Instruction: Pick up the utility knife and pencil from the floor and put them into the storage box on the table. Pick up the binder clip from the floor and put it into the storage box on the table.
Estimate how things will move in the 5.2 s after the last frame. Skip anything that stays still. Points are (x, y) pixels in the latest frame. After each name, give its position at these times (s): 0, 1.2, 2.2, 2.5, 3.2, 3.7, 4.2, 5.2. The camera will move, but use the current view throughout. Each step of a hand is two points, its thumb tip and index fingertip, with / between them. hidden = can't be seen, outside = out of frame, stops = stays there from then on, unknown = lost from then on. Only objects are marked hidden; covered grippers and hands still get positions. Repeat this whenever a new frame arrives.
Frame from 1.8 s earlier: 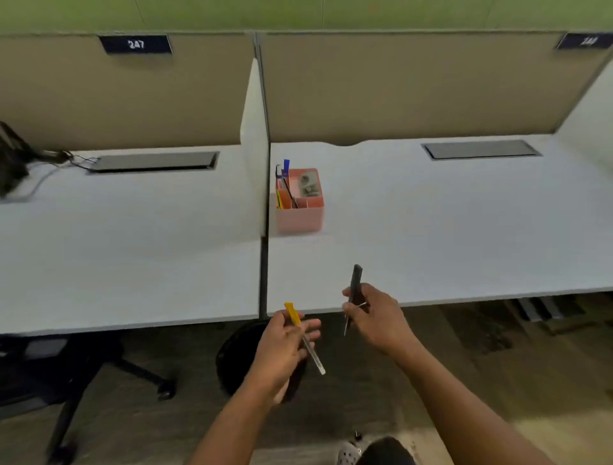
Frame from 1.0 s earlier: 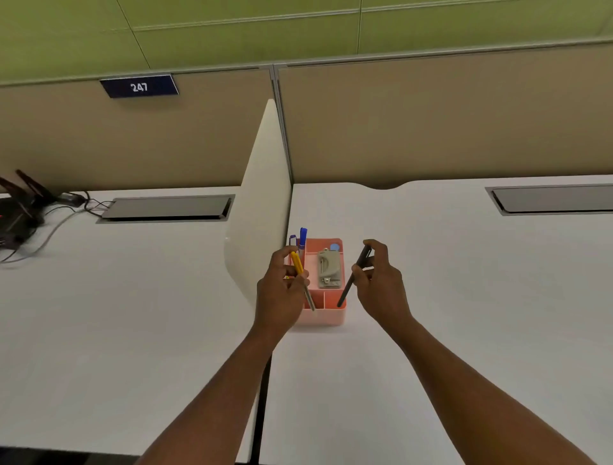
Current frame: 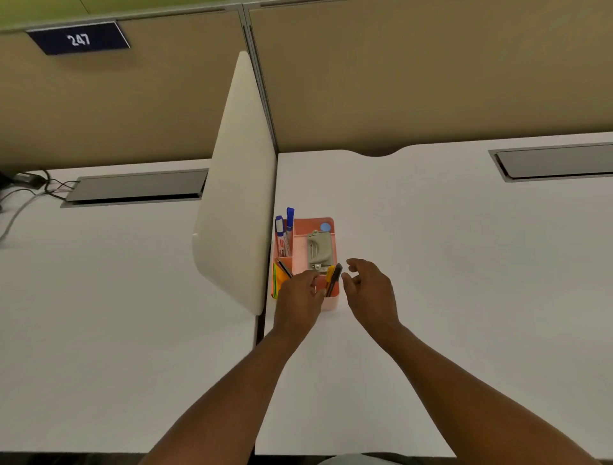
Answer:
left hand: (325, 287)/(319, 273) outside outside outside outside outside outside outside
right hand: (344, 273)/(350, 260) outside outside outside outside outside outside outside

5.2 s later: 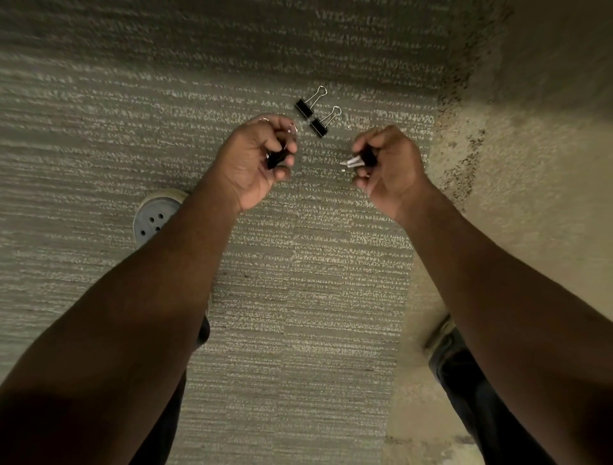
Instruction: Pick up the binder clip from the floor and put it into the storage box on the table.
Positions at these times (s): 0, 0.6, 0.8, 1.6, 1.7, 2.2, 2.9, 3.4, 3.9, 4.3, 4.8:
left hand: (276, 148)/(289, 135) (312, 105)/(299, 93) (313, 115)/(296, 102) unknown
right hand: (371, 142)/(359, 146) (311, 111)/(345, 129) (303, 121)/(328, 142) unknown

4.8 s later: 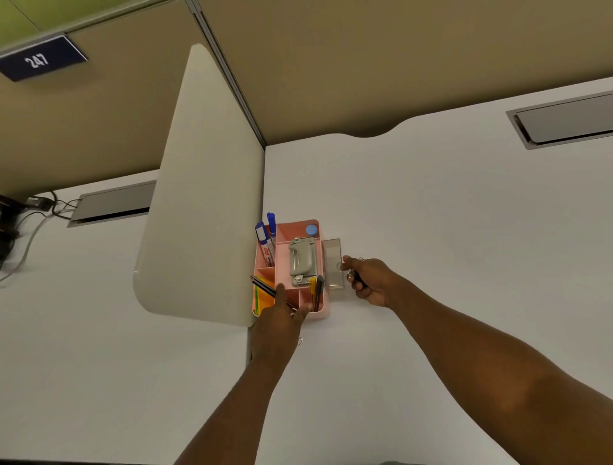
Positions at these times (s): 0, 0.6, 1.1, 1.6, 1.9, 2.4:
black binder clip: (356, 278) (340, 248) hidden hidden hidden hidden
black binder clip: hidden hidden (293, 288) (346, 281) (350, 264) hidden
left hand: (306, 300)/(278, 278) (309, 298)/(279, 277) (305, 272)/(305, 276) (357, 273)/(345, 264) (312, 277)/(299, 255) (307, 301)/(296, 289)
right hand: (345, 258)/(340, 271) (333, 250)/(334, 253) (339, 242)/(334, 255) (342, 262)/(321, 258) (349, 247)/(339, 244) (356, 237)/(342, 238)

